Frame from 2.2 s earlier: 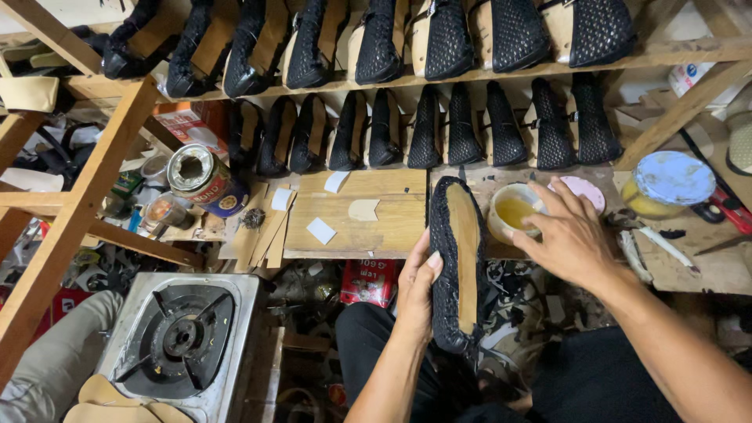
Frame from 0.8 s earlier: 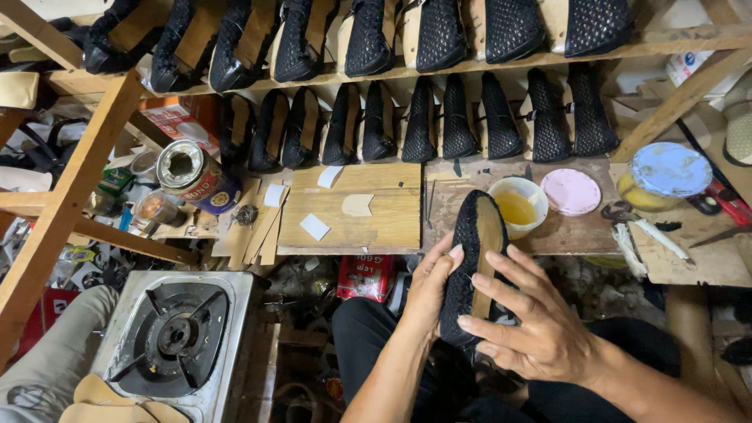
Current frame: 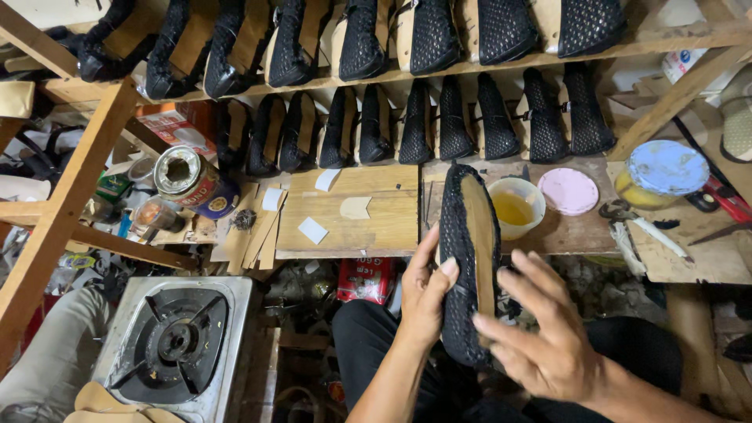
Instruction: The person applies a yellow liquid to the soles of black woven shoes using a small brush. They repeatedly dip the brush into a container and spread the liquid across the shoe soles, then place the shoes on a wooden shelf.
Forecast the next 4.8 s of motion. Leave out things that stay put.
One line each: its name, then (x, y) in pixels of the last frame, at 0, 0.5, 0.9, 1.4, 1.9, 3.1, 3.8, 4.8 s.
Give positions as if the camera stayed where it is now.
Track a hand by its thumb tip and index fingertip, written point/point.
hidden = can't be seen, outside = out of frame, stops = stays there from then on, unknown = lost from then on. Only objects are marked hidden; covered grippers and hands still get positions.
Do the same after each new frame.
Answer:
black woven shoe with tan sole: (469, 263) (474, 277) (425, 272) (441, 306) (444, 309) (460, 312) (451, 309) (458, 305)
left hand: (452, 265)/(442, 225) (448, 280)/(447, 232) (380, 257)/(415, 235) (404, 287)/(449, 268) (412, 298)/(432, 261) (433, 303)/(445, 268) (418, 299)/(434, 264) (433, 296)/(442, 260)
right hand: (493, 353)/(474, 326) (504, 321)/(491, 284) (501, 346)/(523, 270) (500, 234)/(507, 204) (514, 220)/(515, 236) (491, 269)/(483, 244) (508, 232)/(514, 218) (475, 293)/(464, 266)

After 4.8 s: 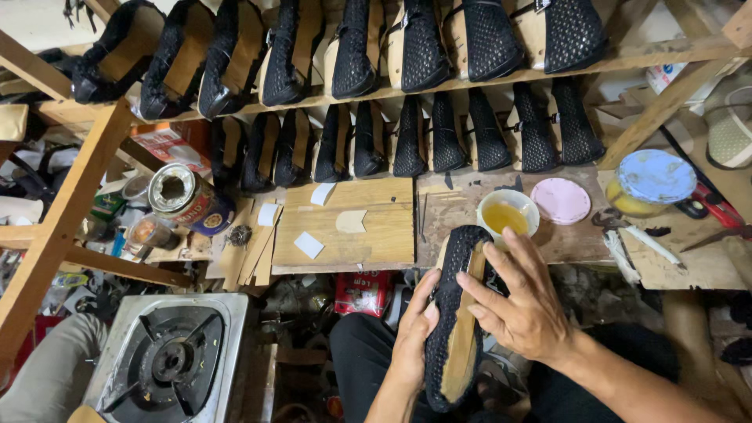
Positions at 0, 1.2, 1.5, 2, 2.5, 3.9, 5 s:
black woven shoe with tan sole: (456, 317) (461, 331) (456, 331) (429, 327) (439, 321) (441, 308) (462, 299)
left hand: (430, 309)/(438, 272) (427, 325)/(444, 288) (423, 322)/(440, 287) (392, 311)/(440, 292) (401, 311)/(414, 272) (407, 310)/(418, 263) (433, 294)/(440, 256)
right hand: (472, 306)/(460, 279) (500, 269)/(494, 249) (497, 275)/(491, 249) (481, 282)/(484, 262) (492, 223)/(506, 221) (491, 231)/(505, 219) (466, 346)/(449, 323)

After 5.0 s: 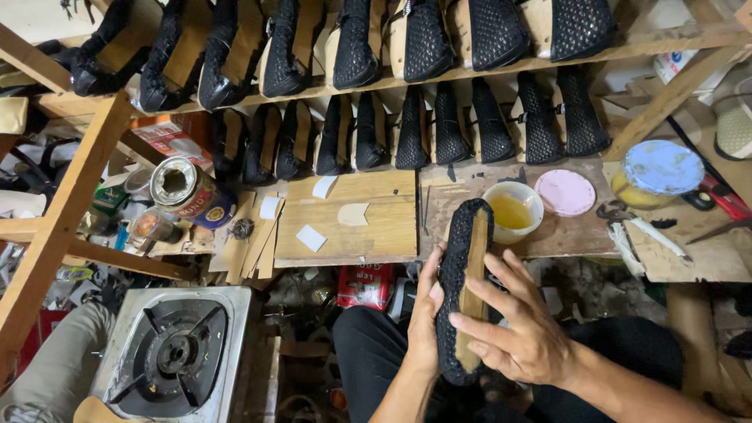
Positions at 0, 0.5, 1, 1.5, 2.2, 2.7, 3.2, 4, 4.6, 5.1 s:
black woven shoe with tan sole: (465, 291) (450, 288) (449, 286) (468, 281) (471, 282) (467, 283) (450, 282) stops
left hand: (436, 286)/(443, 248) (420, 287)/(422, 251) (420, 283)/(423, 249) (440, 277)/(444, 240) (442, 274)/(447, 239) (443, 269)/(445, 240) (416, 266)/(425, 239) (425, 263)/(436, 240) (412, 267)/(437, 247) (415, 262)/(437, 247)
right hand: (469, 338)/(452, 315) (489, 239)/(496, 218) (507, 214)/(514, 230) (472, 338)/(450, 295) (478, 342)/(456, 318) (473, 342)/(455, 318) (506, 239)/(520, 229) (458, 349)/(436, 321) (453, 356)/(434, 329) (456, 357)/(441, 332)

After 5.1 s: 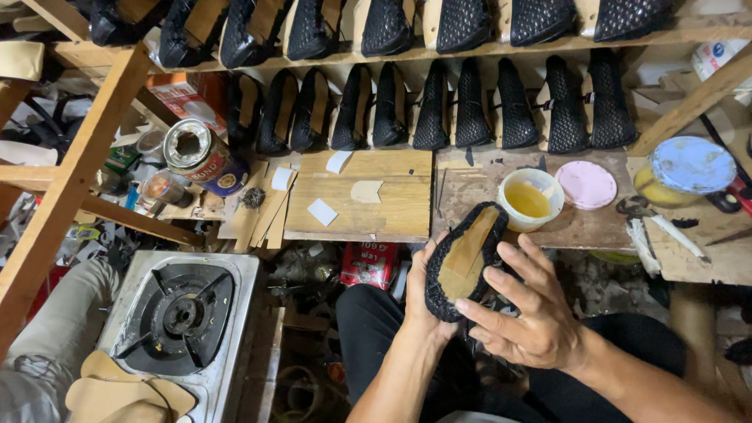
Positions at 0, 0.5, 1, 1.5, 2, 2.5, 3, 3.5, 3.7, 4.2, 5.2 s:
black woven shoe with tan sole: (464, 261) (460, 257) (464, 257) (472, 270) (442, 281) (441, 288) (458, 280) (443, 267) (458, 276) (458, 290) (449, 281)
left hand: (428, 242)/(452, 229) (421, 244)/(448, 221) (433, 258)/(436, 218) (442, 286)/(443, 225) (405, 287)/(416, 240) (398, 303)/(416, 250) (420, 284)/(436, 239) (414, 269)/(422, 231) (426, 276)/(435, 235) (418, 293)/(438, 244) (389, 267)/(441, 271)
right hand: (466, 337)/(453, 311) (476, 338)/(459, 312) (474, 362)/(455, 338) (479, 318)/(466, 292) (509, 219)/(518, 200) (528, 213)/(520, 223) (463, 340)/(445, 319) (465, 356)/(453, 327) (471, 333)/(457, 294) (493, 287)/(488, 249) (536, 321)/(539, 236)

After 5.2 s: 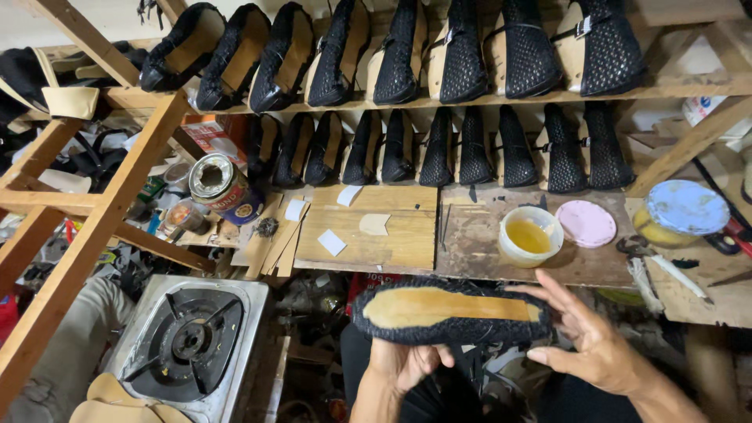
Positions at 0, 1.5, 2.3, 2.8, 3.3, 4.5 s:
black woven shoe with tan sole: (452, 314) (707, 18) (696, 45) stops
black woven shoe with tan sole: hidden outside outside outside outside (446, 333)
left hand: (394, 297)/(445, 303) (470, 217)/(467, 203) unknown
right hand: (538, 356)/(539, 271) (711, 22)/outside outside outside outside (523, 266)/(535, 243)

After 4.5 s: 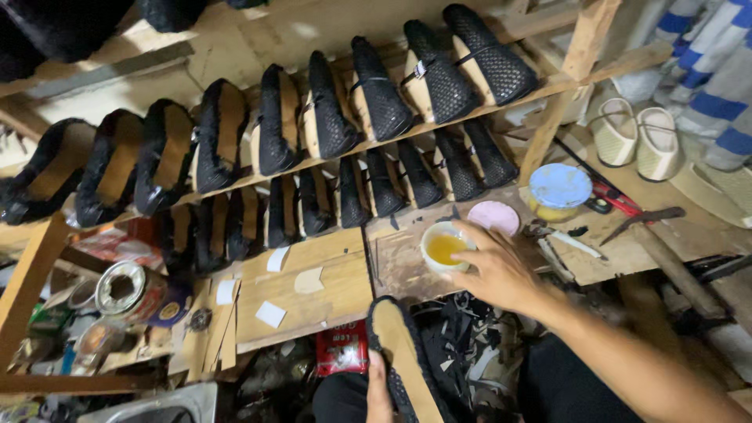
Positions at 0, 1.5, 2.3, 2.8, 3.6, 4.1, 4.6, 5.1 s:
black woven shoe with tan sole: (405, 367) (435, 370) (430, 367) (442, 367) (425, 371) (422, 374) (442, 369) (440, 372)
left hand: (372, 347)/(400, 329) (391, 324)/(425, 317) (385, 320)/(417, 305) (396, 315)/(424, 290) (377, 328)/(403, 310) (377, 335)/(401, 311) (399, 328)/(422, 297) (407, 338)/(425, 297)
right hand: (446, 282)/(452, 256) (449, 333)/(439, 317) (453, 325)/(440, 323) (451, 410)/(425, 394) (439, 299)/(435, 281) (436, 254)/(457, 261) (434, 342)/(416, 298) (443, 339)/(426, 328)

